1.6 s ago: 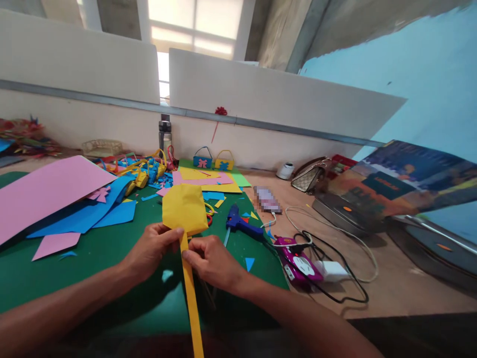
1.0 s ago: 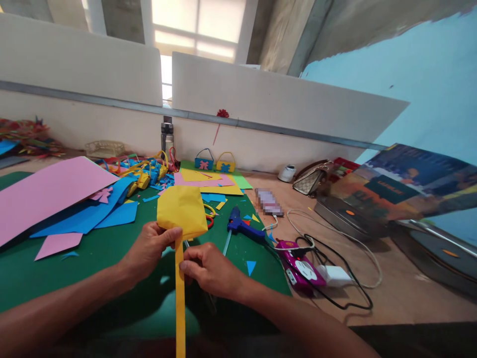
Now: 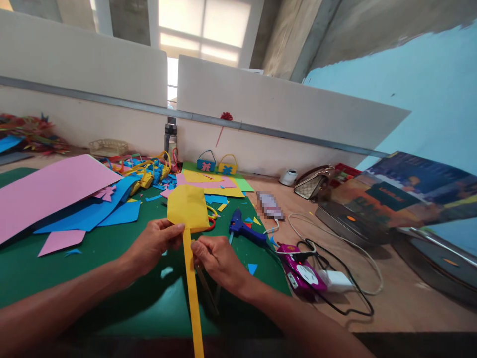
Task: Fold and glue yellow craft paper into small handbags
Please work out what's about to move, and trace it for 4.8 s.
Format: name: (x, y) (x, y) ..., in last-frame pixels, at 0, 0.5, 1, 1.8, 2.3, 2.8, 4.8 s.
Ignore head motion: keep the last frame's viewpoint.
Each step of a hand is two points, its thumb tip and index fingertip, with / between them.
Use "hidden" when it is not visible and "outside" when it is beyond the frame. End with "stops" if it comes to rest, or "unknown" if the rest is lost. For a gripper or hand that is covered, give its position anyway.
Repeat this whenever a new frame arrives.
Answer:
yellow paper handbag with long loose strap: (188, 209) (186, 217) (186, 217) (185, 221) (187, 220) (187, 221) (208, 199)
left hand: (188, 225)/(185, 232) (188, 226)/(184, 241) (190, 227)/(183, 243) (190, 234)/(193, 247) (193, 236)/(195, 249) (196, 244)/(193, 253) (209, 208)/(204, 216)
right hand: (192, 241)/(199, 262) (196, 235)/(193, 233) (195, 235)/(191, 240) (194, 234)/(194, 244) (194, 235)/(200, 242) (195, 238)/(200, 245) (268, 199)/(268, 195)

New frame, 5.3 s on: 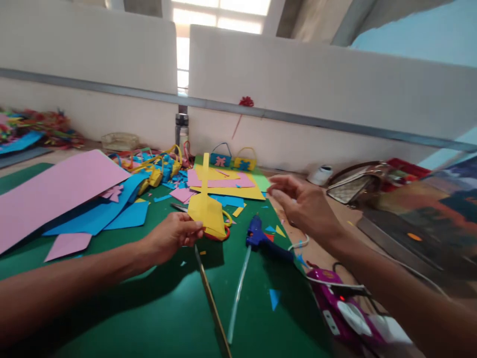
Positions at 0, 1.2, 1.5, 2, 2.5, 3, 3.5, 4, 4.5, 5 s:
yellow paper handbag with long loose strap: (206, 215) (193, 237) (194, 253) (201, 248) (202, 249) (203, 249) (198, 250) (193, 256) (200, 250) (189, 234)
left hand: (208, 224)/(200, 230) (179, 262)/(190, 260) (176, 268)/(189, 268) (182, 242)/(179, 243) (183, 243)/(181, 244) (183, 243)/(182, 246) (180, 245)/(176, 251) (175, 244)/(173, 261) (183, 252)/(175, 258) (168, 223)/(167, 223)
right hand: (273, 191)/(267, 182) (211, 242)/(216, 226) (216, 243)/(212, 232) (213, 246)/(217, 238) (219, 237)/(223, 241) (220, 234)/(225, 240) (217, 236)/(222, 240) (215, 243)/(218, 245) (219, 239)/(222, 240) (215, 240)/(220, 229)

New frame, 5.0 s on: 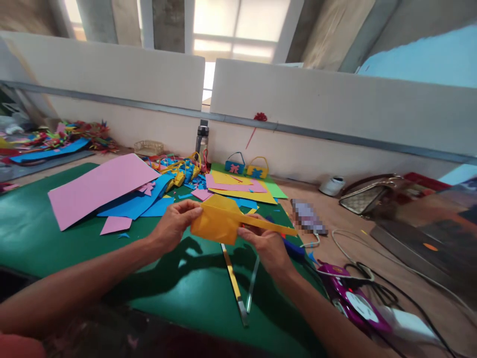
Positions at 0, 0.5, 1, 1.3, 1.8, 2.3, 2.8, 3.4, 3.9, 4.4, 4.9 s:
yellow paper handbag with long loose strap: (217, 220) (219, 270) (221, 265) (220, 266) (221, 273) (223, 273) (221, 278) (219, 279) (217, 279) (213, 215) (222, 205)
left hand: (203, 208)/(199, 210) (226, 245)/(221, 246) (223, 246)/(227, 237) (225, 239)/(223, 241) (230, 244)/(226, 244) (229, 243)/(227, 245) (230, 246)/(228, 246) (228, 247)/(225, 248) (230, 248)/(221, 249) (205, 196)/(196, 196) (205, 198)/(196, 196)
right hand: (238, 225)/(241, 220) (229, 226)/(229, 231) (229, 237)/(231, 247) (228, 238)/(229, 247) (230, 239)/(228, 249) (232, 240)/(230, 249) (233, 243)/(229, 252) (232, 244)/(226, 251) (232, 243)/(224, 252) (245, 206)/(240, 203) (236, 215)/(229, 208)

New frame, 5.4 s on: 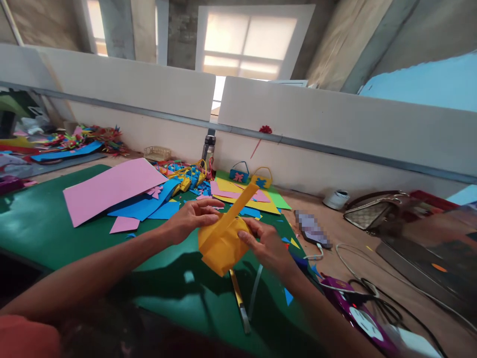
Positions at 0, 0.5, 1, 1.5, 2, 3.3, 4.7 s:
yellow paper handbag with long loose strap: (223, 244) (219, 249) (220, 233) (220, 224) (220, 236) (224, 228) (226, 229)
left hand: (220, 215)/(223, 205) (222, 228)/(223, 219) (221, 222)/(214, 222) (218, 220)/(212, 220) (219, 229)/(220, 226) (217, 242)/(208, 261) (212, 227)/(205, 217)
right hand: (237, 229)/(231, 223) (232, 234)/(226, 228) (216, 271)/(212, 255) (208, 277)/(207, 275) (228, 248)/(224, 247) (235, 242)/(232, 250) (236, 241)/(233, 251)

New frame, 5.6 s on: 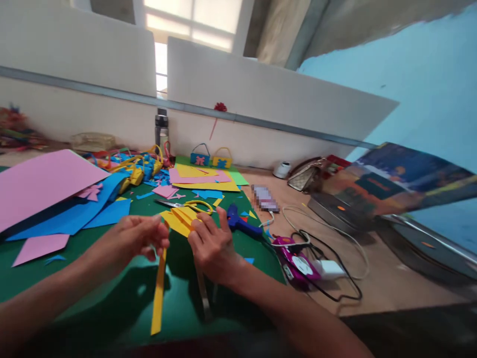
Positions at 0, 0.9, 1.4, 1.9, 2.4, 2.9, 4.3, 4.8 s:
blue hot glue gun: (240, 222) (240, 222) (240, 222) (242, 215) (222, 255) (217, 256) hidden hidden
left hand: (165, 217)/(167, 233) (173, 235)/(181, 241) (172, 239)/(184, 237) (169, 242)/(180, 239) (171, 246)/(179, 243) stops
right hand: (192, 232)/(193, 239) (197, 237)/(189, 225) (250, 226)/(237, 212) (237, 230)/(239, 233) (218, 274)/(211, 259) (213, 276)/(210, 262) unknown

